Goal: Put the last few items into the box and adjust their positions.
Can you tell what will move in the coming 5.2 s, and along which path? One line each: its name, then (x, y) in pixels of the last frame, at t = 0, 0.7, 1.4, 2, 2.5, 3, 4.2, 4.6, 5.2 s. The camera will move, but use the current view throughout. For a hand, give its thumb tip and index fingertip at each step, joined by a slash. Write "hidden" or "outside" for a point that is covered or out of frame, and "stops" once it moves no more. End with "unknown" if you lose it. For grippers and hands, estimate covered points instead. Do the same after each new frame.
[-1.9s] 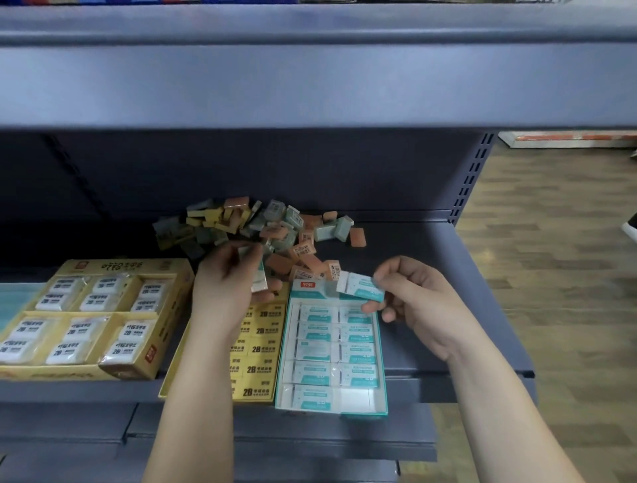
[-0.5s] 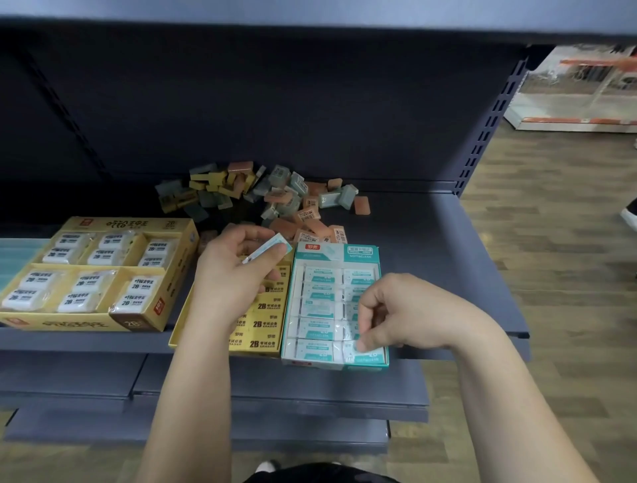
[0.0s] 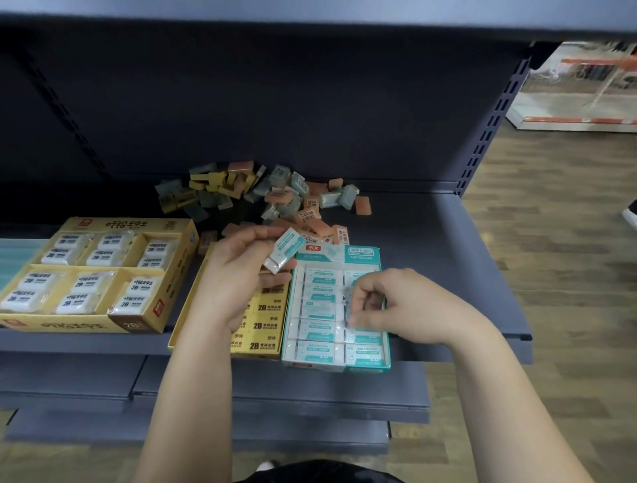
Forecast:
white eraser in teal sleeve: (284, 250) (324, 279) stops
white eraser in teal sleeve: hidden hidden hidden hidden (264, 203) (227, 216) (241, 235) (273, 238) (290, 248)
white eraser in teal sleeve: hidden hidden hidden hidden hidden hidden (291, 197) (329, 235) (356, 247)
left hand: (273, 241)/(287, 232) (329, 273)/(335, 261) (330, 273)/(322, 261) (281, 203)/(266, 197) (254, 191)/(253, 191) (210, 202)/(218, 200) (225, 215)/(229, 222) (261, 217)/(265, 221) (278, 225)/(278, 230)
right hand: (347, 323)/(358, 319) (386, 259)/(389, 267) (384, 255)/(388, 262) (376, 235)/(382, 244) (363, 224)/(368, 234) (285, 207)/(278, 213) (303, 178)/(298, 186) (346, 237)/(330, 226) (366, 243)/(358, 239)

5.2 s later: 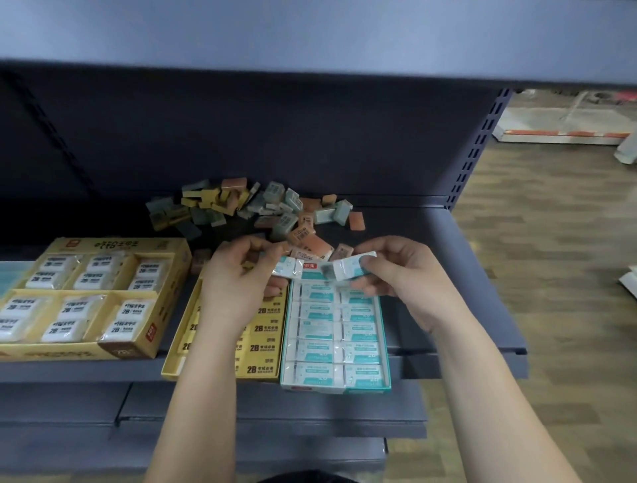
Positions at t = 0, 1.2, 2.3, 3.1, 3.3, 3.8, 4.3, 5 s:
white eraser in teal sleeve: (287, 267) (291, 276) (324, 298) (322, 295) (323, 295) (318, 292) stops
white eraser in teal sleeve: (353, 266) (357, 295) stops
left hand: (275, 245)/(275, 249) (279, 261)/(280, 271) (339, 308)/(345, 293) (332, 312)/(326, 301) (331, 319)/(326, 299) (282, 264)/(280, 265) (249, 240)/(248, 243) (255, 207)/(256, 210)
right hand: (362, 261)/(355, 257) (358, 286)/(366, 282) (376, 272)/(376, 280) (363, 281)/(370, 285) (369, 279)/(370, 282) (353, 249)/(345, 253) (297, 213)/(292, 209) (298, 201)/(298, 203)

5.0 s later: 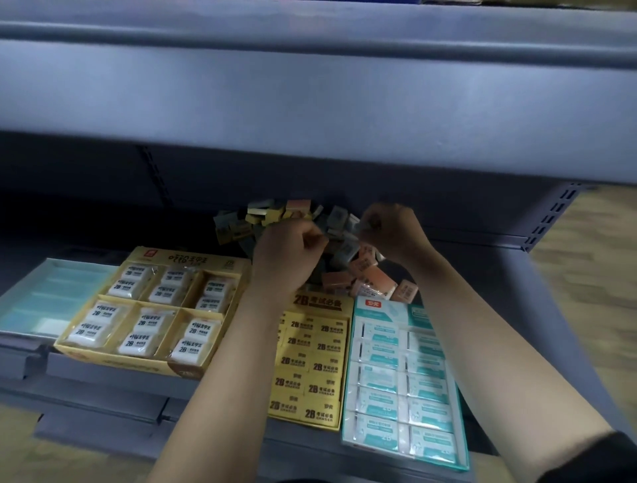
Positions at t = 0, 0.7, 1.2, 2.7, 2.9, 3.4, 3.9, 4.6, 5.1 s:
translucent blue eraser: (364, 227) (392, 248) (379, 255) (166, 257) (138, 261) (50, 287) (34, 322) (29, 316) (26, 327)
translucent blue eraser: hidden (340, 216) (329, 224) (117, 243) (89, 238) (31, 248) (11, 255) outside outside
left hand: (323, 235)/(322, 237) (344, 212)/(330, 207) (331, 221)/(328, 217) (122, 249)/(117, 225) (93, 243)/(87, 223) (41, 252)/(36, 237) (19, 259)/(16, 244) (2, 265)/(2, 253) outside
right hand: (363, 229)/(363, 231) (381, 254)/(387, 247) (380, 256)/(379, 251) (168, 273)/(152, 238) (140, 265)/(125, 246) (57, 282)/(60, 273) (43, 313)/(36, 310) (28, 317)/outside (40, 326)/(1, 320)

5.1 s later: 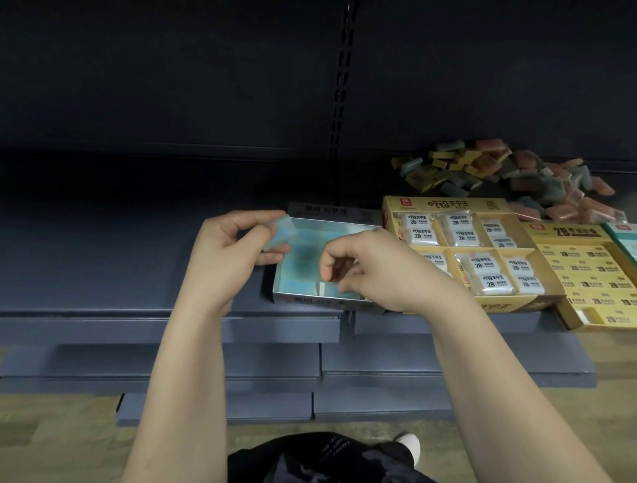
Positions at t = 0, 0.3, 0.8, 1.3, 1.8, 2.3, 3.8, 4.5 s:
translucent blue eraser: (280, 232) (284, 231) (293, 228) (346, 224) (371, 230) (371, 239) stops
left hand: (269, 224)/(283, 213) (273, 225)/(287, 214) (277, 232)/(301, 200) (351, 229)/(343, 219) (369, 227)/(365, 217) (368, 226)/(368, 226) (367, 239)/(358, 201) (358, 225)/(355, 198)
right hand: (344, 288)/(325, 284) (347, 282)/(334, 279) (348, 254)/(338, 256) (402, 217)/(395, 217) (408, 214)/(401, 215) (405, 212)/(395, 213) (401, 220)/(394, 217) (396, 225)/(390, 226)

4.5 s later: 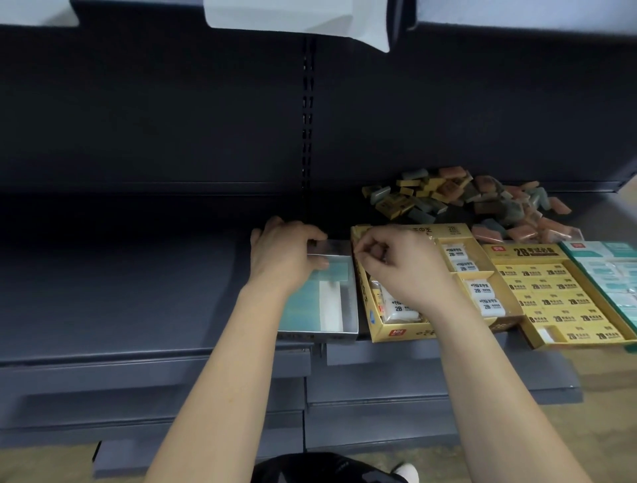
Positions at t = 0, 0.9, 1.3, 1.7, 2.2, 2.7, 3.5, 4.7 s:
translucent blue eraser: hidden hidden hidden hidden hidden (553, 209) (598, 221) (575, 242)
translucent blue eraser: hidden hidden hidden hidden hidden hidden (552, 211) (517, 220)
left hand: (328, 256)/(325, 229) (327, 243)/(327, 224) (371, 221)/(373, 202) (478, 212)/(464, 189) (529, 217)/(511, 199) (504, 219)/(494, 210) (559, 209)/(555, 199) (508, 206)/(513, 204)
right hand: (362, 255)/(355, 257) (372, 256)/(364, 254) (435, 231)/(423, 226) (534, 217)/(513, 211) (533, 215)/(519, 207) (552, 216)/(537, 196) (599, 228)/(598, 212) (567, 232)/(587, 227)

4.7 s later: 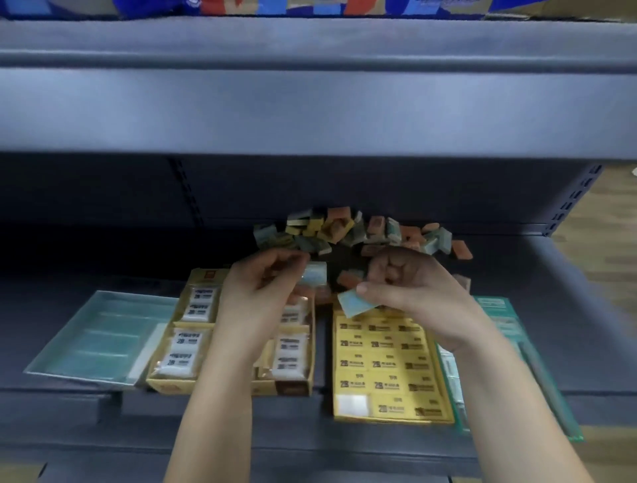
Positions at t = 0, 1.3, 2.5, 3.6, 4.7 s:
translucent blue eraser: (356, 302) (144, 330) (153, 334) hidden hidden
translucent blue eraser: (312, 273) (68, 290) (69, 294) (132, 356) (132, 355)
left hand: (301, 257)/(309, 255) (85, 283)/(80, 273) (90, 295)/(82, 275) (154, 347)/(162, 342) (167, 282)/(175, 273)
right hand: (353, 290)/(368, 286) (151, 324)/(137, 321) (147, 323)/(148, 315) (180, 301)/(170, 299) (234, 285)/(225, 276)

